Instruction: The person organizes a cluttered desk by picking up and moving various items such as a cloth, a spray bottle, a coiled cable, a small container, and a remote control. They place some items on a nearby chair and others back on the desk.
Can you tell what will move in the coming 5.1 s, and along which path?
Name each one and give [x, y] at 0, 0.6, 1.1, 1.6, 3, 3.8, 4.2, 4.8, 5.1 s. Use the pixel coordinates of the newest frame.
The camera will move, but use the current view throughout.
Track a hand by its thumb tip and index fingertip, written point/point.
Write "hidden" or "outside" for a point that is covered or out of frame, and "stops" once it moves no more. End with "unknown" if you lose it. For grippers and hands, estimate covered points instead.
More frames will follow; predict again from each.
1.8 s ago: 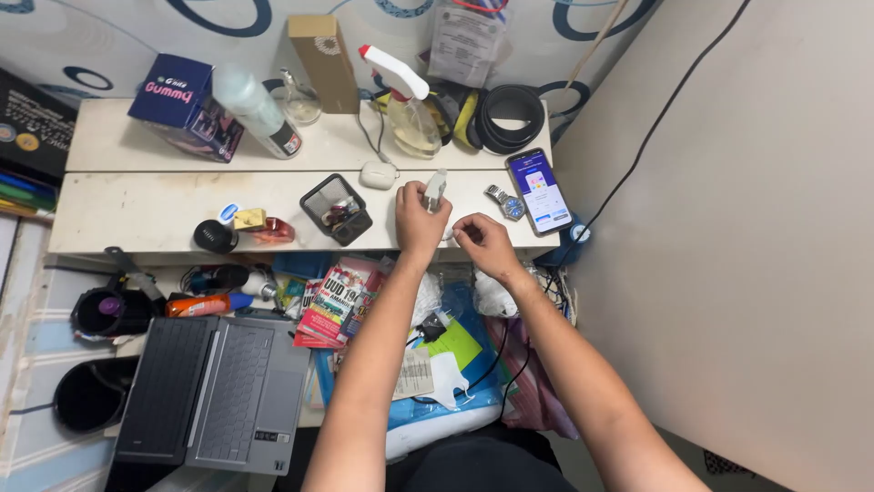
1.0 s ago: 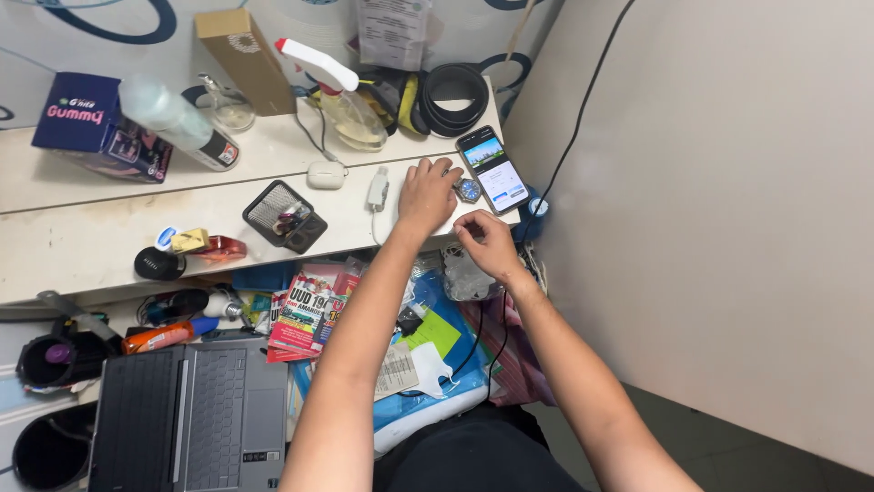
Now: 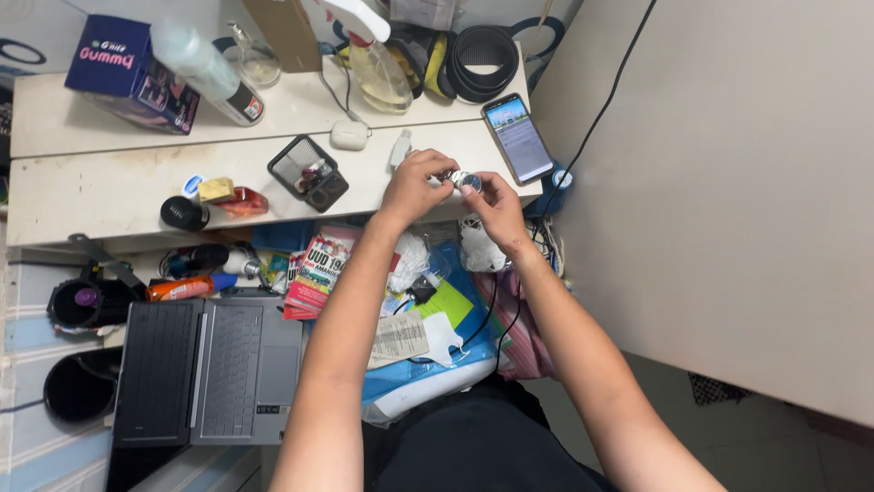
silver wristwatch with blue dial: [466, 182] [411, 251] [356, 268] [363, 270] hidden hidden [359, 267] stops
black woven belt: [483, 61] [483, 61] [483, 61] [483, 61] [476, 70] [487, 78] [488, 152] [491, 233] [457, 273]
left hand: [447, 182]/[458, 166] [401, 260]/[403, 239] [347, 287]/[335, 264] [356, 274]/[354, 267] [452, 136]/[442, 108] [461, 113]/[471, 103] [464, 185]/[447, 183] [447, 299]/[441, 294] [453, 246]/[443, 250]
right hand: [463, 187]/[467, 177] [414, 269]/[415, 233] [365, 274]/[358, 252] [384, 285]/[372, 265] [454, 113]/[458, 100] [460, 137]/[463, 122] [454, 225]/[465, 213] [492, 213]/[499, 208] [473, 230]/[472, 219]

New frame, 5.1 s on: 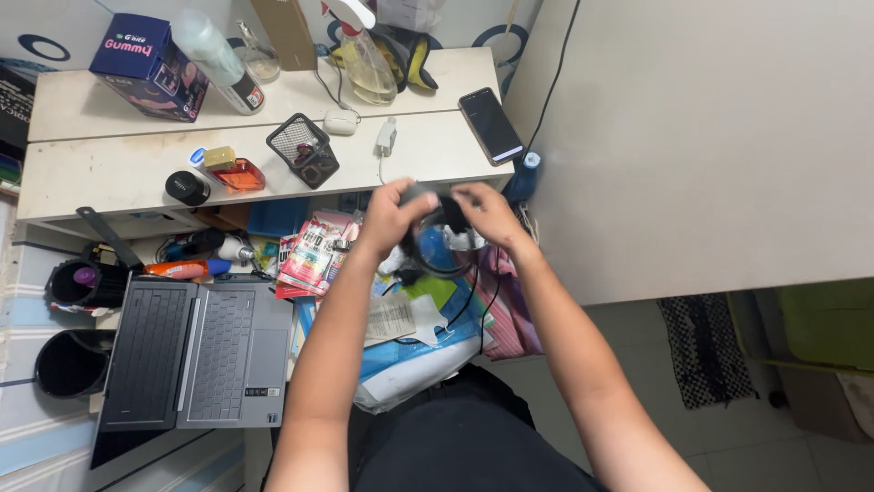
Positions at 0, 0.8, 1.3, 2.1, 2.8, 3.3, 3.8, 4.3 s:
black woven belt: [440, 232] [458, 217] [466, 218] [533, 287] [568, 474] outside outside [447, 491]
left hand: [435, 197]/[426, 202] [447, 206]/[460, 193] [466, 265]/[445, 268] [512, 325]/[513, 293] outside/[486, 481] outside outside outside
right hand: [454, 192]/[453, 186] [459, 215]/[445, 199] [451, 216]/[439, 192] [522, 309]/[537, 296] [567, 491]/[542, 486] outside outside outside/[442, 462]

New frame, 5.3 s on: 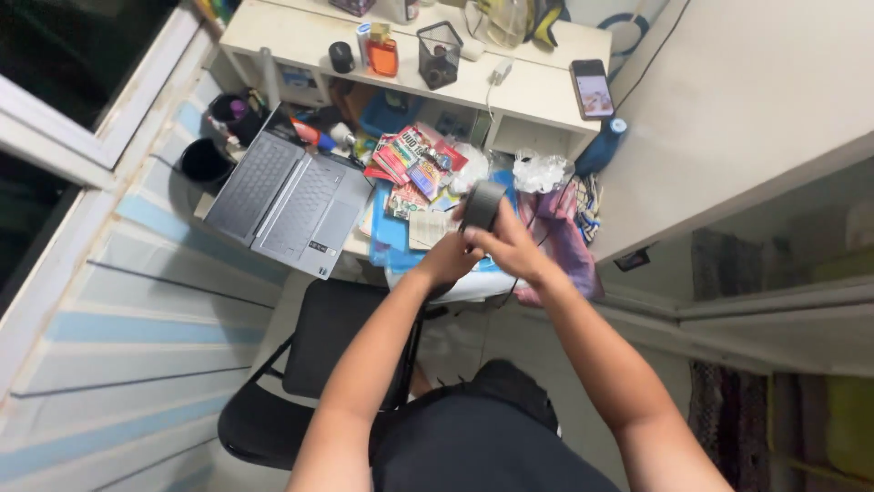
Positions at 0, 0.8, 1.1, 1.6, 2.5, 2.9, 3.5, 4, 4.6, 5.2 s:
black woven belt: [481, 209] [562, 96] [592, 53] [593, 42] [565, 85] [554, 141] [583, 242] [519, 232] [459, 268] [486, 274]
left hand: [480, 251]/[480, 255] [536, 122]/[545, 89] [546, 127]/[564, 72] [561, 122]/[583, 83] [525, 146]/[538, 129] [515, 143]/[526, 138] [530, 227]/[535, 195] [502, 260]/[507, 261] [446, 270]/[447, 257] [482, 249]/[481, 218]
right hand: [459, 233]/[465, 201] [537, 142]/[543, 141] [574, 90]/[595, 89] [582, 82]/[604, 83] [553, 164]/[555, 118] [524, 195]/[548, 134] [563, 252]/[549, 195] [503, 223]/[513, 174] [465, 266]/[463, 213] [493, 297]/[492, 222]

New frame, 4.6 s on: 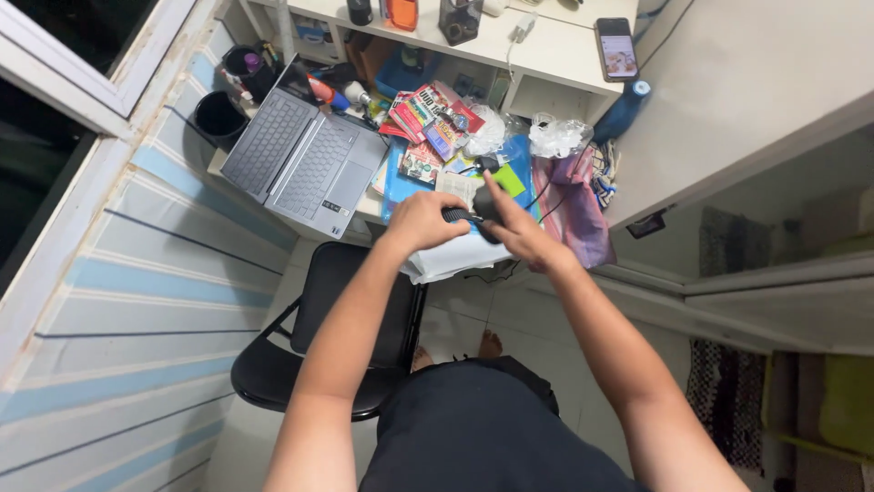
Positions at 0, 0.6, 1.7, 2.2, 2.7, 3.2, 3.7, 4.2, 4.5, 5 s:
black woven belt: [485, 212] [507, 231] [542, 102] [563, 54] [567, 53] [542, 37] stops
grey and yellow microfiber cloth: outside outside outside outside outside outside [594, 72] [600, 44] [591, 49] [574, 16]
left hand: [465, 225]/[465, 213] [501, 207]/[500, 176] [536, 60]/[527, 79] [550, 25]/[569, 1] outside [616, 24]/[625, 0] [601, 36]/[601, 40] [613, 1]/[616, 2] [598, 2]/[607, 1] outside
right hand: [482, 223]/[484, 168] [512, 252]/[513, 177] [569, 79]/[566, 67] [560, 62]/[572, 36] [560, 45]/[566, 34] [623, 28]/[616, 28] [596, 98]/[604, 85] [607, 81]/[611, 72] [581, 96]/[588, 93] [576, 75]/[586, 61]

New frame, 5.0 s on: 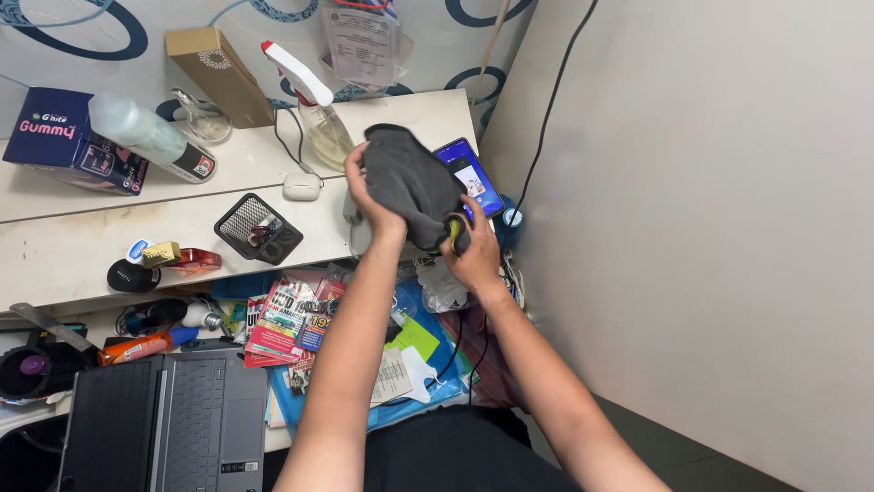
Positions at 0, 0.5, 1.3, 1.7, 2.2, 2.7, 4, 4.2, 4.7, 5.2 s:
grey and yellow microfiber cloth: [412, 187] [418, 179] [413, 181] [416, 184] [447, 276] [509, 372] outside outside [337, 398] [355, 265]
left hand: [381, 152]/[371, 142] [395, 140]/[383, 133] [384, 141]/[376, 136] [394, 143]/[387, 139] [436, 237]/[441, 218] [498, 362]/[485, 328] outside outside [327, 391]/[310, 369] [353, 257]/[343, 244]
right hand: [445, 242]/[449, 219] [452, 237]/[463, 213] [449, 237]/[460, 214] [448, 238]/[458, 215] [467, 255]/[472, 257] [523, 333]/[516, 336] outside outside [362, 311]/[357, 293] [329, 154]/[350, 102]

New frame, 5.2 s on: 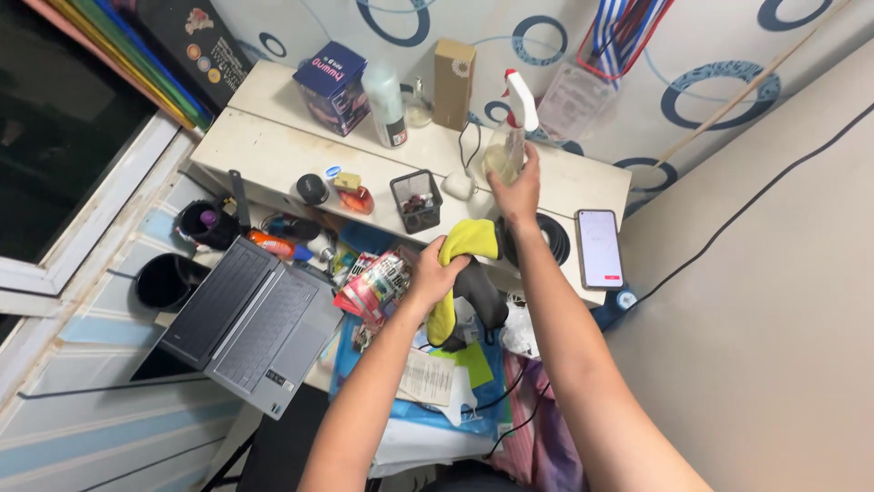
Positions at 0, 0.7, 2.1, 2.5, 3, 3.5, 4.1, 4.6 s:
grey and yellow microfiber cloth: [467, 267] [448, 283] outside outside outside [367, 485] [376, 369] [447, 268]
clear spray bottle with white trigger: [507, 144] [517, 228] outside outside outside outside [500, 351] [512, 150]
left hand: [468, 259]/[465, 245] [453, 278]/[436, 257] outside outside outside [316, 472]/[351, 440] [337, 346]/[366, 325] [416, 249]/[438, 238]
right hand: [490, 172]/[529, 140] [489, 257]/[531, 239] outside outside outside outside [490, 327]/[522, 325] [511, 131]/[527, 114]

